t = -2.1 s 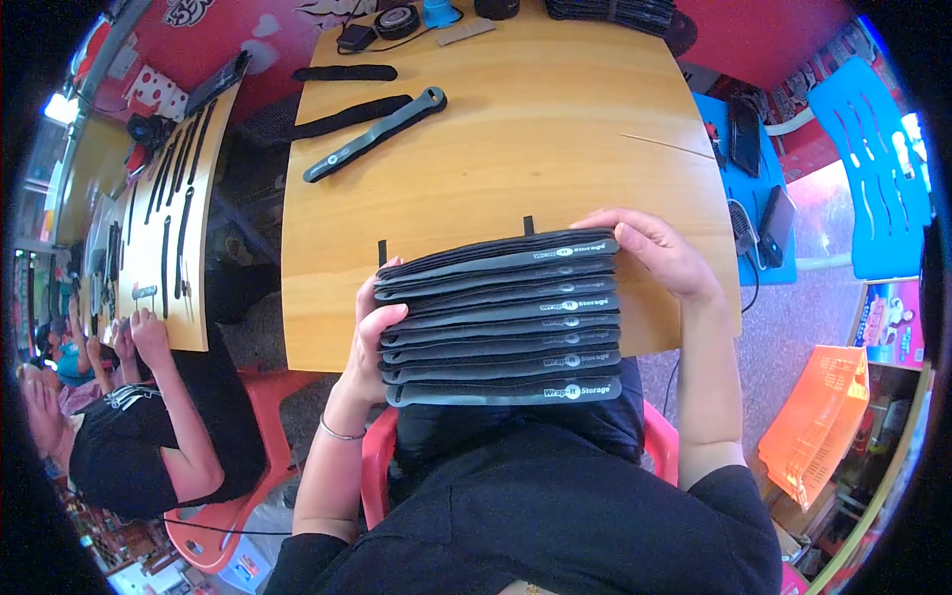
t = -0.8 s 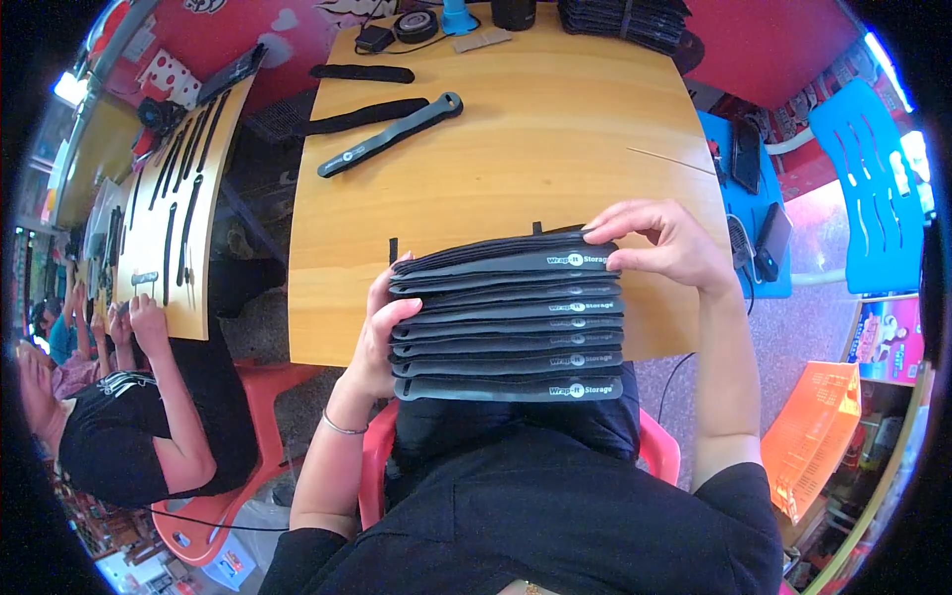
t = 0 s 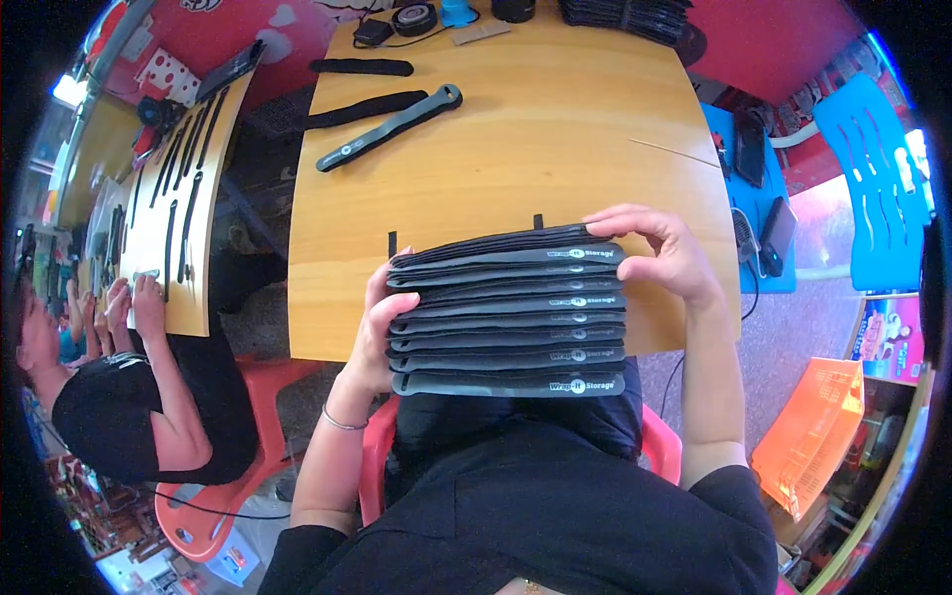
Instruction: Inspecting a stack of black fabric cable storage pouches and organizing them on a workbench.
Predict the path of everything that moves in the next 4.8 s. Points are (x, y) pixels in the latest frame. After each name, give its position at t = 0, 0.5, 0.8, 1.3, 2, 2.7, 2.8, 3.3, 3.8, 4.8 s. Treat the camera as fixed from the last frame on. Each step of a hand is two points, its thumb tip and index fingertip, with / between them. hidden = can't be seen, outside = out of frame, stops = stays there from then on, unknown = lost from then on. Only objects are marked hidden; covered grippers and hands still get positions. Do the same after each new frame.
right hand: (617, 266)/(599, 230) (606, 263)/(597, 232) (604, 255)/(597, 227) (608, 242)/(600, 234) (613, 242)/(606, 231) (621, 240)/(604, 218) (621, 235)/(604, 221) (619, 215)/(609, 212) (619, 257)/(603, 231) (615, 253)/(600, 240)

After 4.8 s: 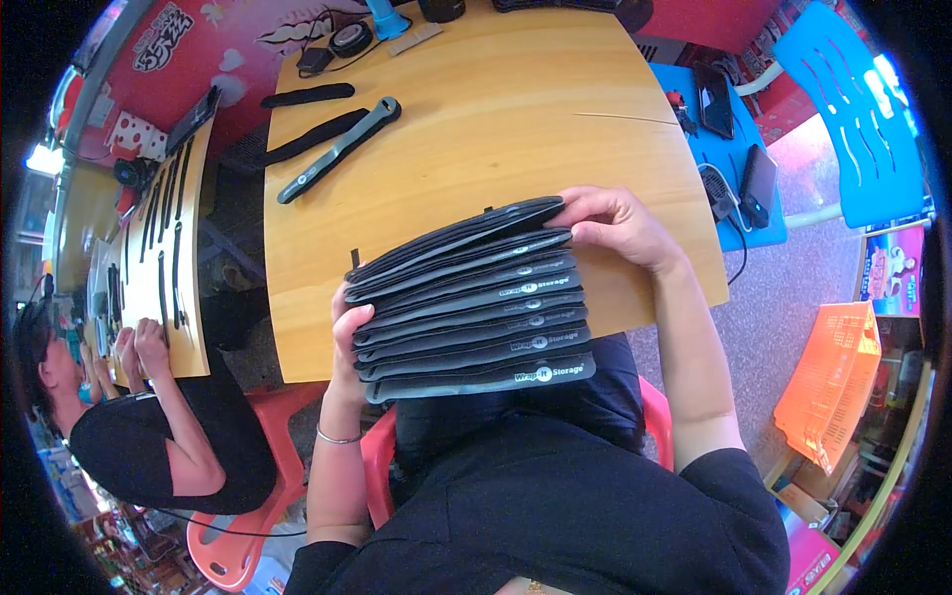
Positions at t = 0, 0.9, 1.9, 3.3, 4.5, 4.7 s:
right hand: (572, 234)/(555, 223) (571, 232)/(556, 223) (573, 224)/(575, 228) (577, 237)/(584, 241) (576, 253)/(582, 246) (578, 256)/(579, 248)

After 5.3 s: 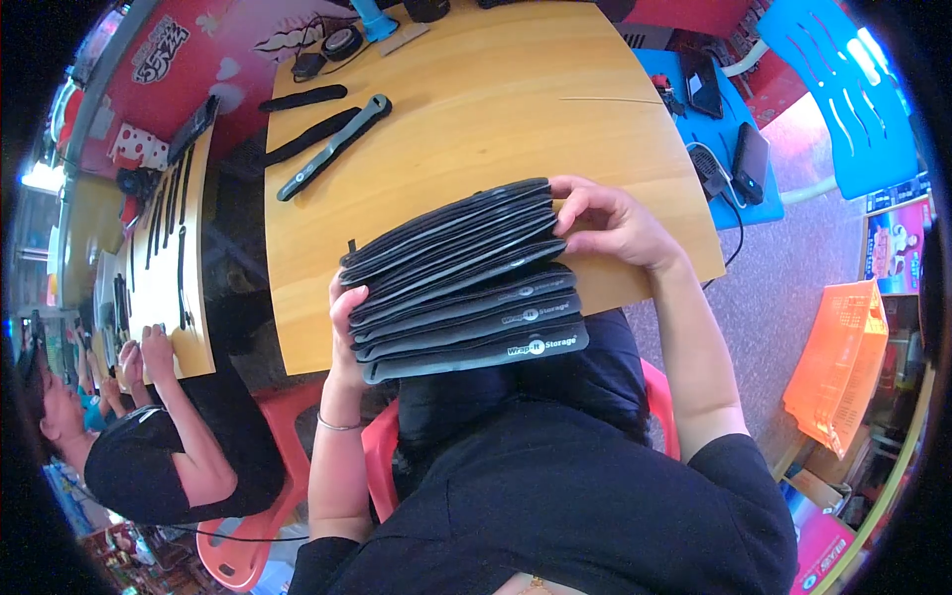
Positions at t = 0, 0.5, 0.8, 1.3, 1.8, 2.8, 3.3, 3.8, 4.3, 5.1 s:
left hand: (416, 328)/(365, 285) (413, 324)/(366, 282) (423, 331)/(368, 285) (421, 330)/(369, 281) (421, 337)/(366, 282) (420, 337)/(363, 269) (420, 327)/(355, 267) (422, 335)/(364, 271) (424, 333)/(370, 272) (428, 338)/(372, 277)
right hand: (570, 252)/(565, 227) (584, 250)/(569, 239) (585, 279)/(572, 245) (578, 261)/(578, 259) (587, 303)/(577, 270) (567, 263)/(572, 265) (584, 270)/(571, 272) (581, 301)/(571, 285) (579, 294)/(577, 281) (582, 289)/(580, 280)

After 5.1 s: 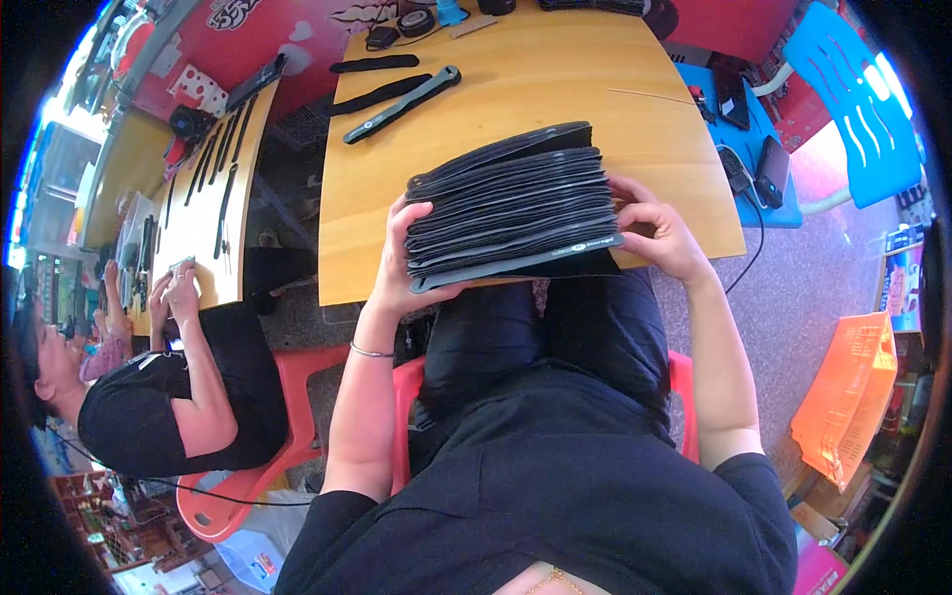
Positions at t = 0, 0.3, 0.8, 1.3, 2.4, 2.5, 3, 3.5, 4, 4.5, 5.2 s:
right hand: (619, 239)/(618, 232) (619, 238)/(616, 231) (642, 188)/(632, 180) (517, 112)/(500, 101) (534, 117)/(519, 62) (540, 122)/(520, 75) (550, 124)/(530, 86) (563, 129)/(539, 91) (572, 123)/(550, 96) (658, 121)/(646, 114) (646, 144)/(641, 140)

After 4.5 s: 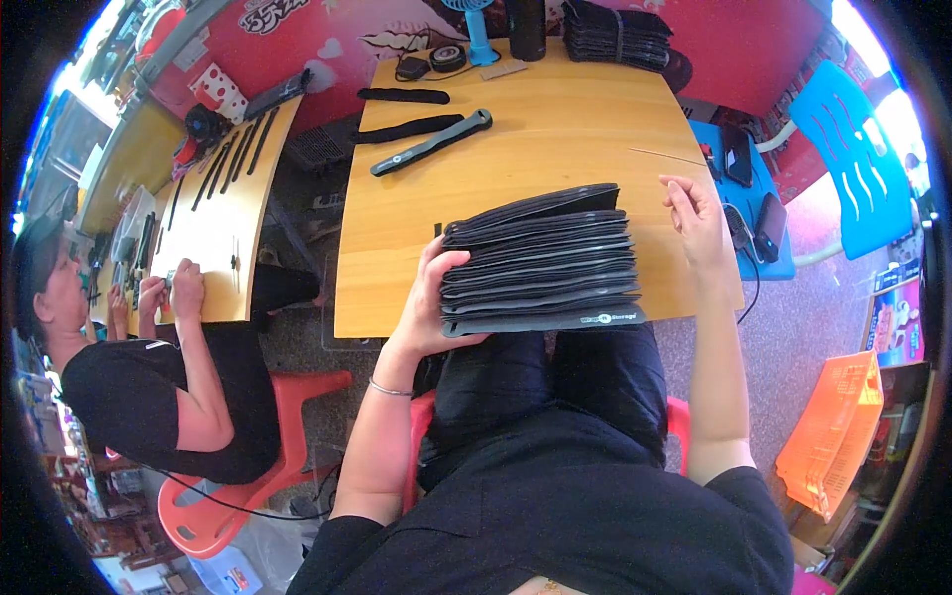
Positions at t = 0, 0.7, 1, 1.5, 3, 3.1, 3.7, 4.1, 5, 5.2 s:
stack of black and gray fabric cable storage pouches: (538, 263) (539, 262) (534, 262) (541, 259) (544, 242) (544, 242) stops
right hand: (673, 185)/(662, 177) (660, 205)/(655, 200) (663, 277)/(660, 270) (631, 319)/(636, 306) (629, 219)/(635, 205) (627, 217)/(636, 204) (616, 190)/(621, 189) (613, 216)/(601, 193) (610, 164)/(600, 168) (608, 168)/(598, 168)

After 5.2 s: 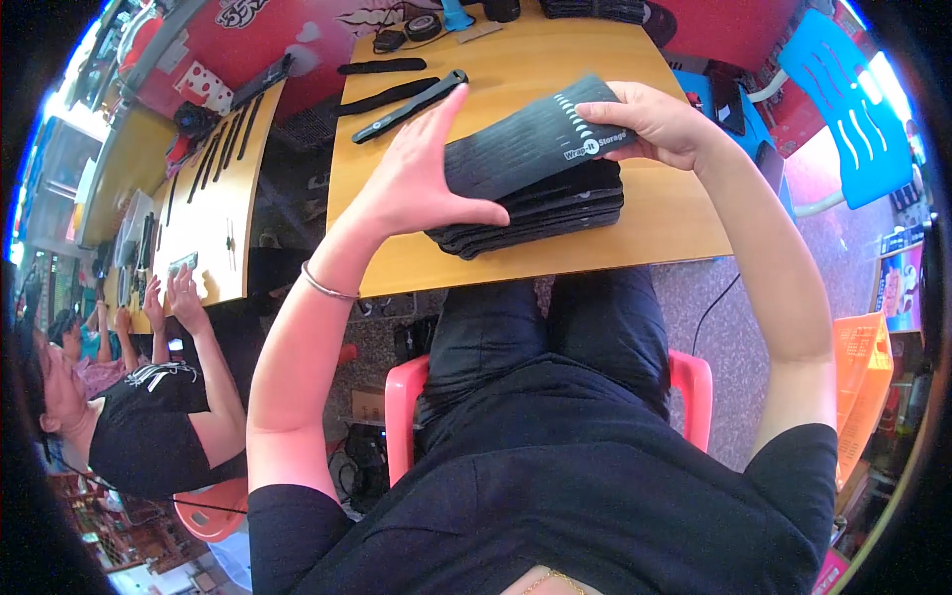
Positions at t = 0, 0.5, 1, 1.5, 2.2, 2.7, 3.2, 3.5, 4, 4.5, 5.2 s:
left hand: (502, 207)/(463, 85) (515, 209)/(512, 90) (521, 210)/(507, 95) (502, 199)/(512, 105) (508, 201)/(512, 110) (508, 198)/(507, 108) (507, 199)/(508, 107) (510, 199)/(504, 110) (525, 218)/(512, 118) (527, 230)/(524, 131) (517, 199)/(509, 126)
right hand: (578, 104)/(572, 109) (580, 125)/(588, 113) (563, 186)/(564, 101) (554, 186)/(557, 124) (575, 135)/(541, 109) (604, 142)/(590, 67) (594, 145)/(595, 83) (588, 140)/(592, 92) (599, 160)/(579, 105) (618, 149)/(622, 125) (639, 122)/(610, 128)

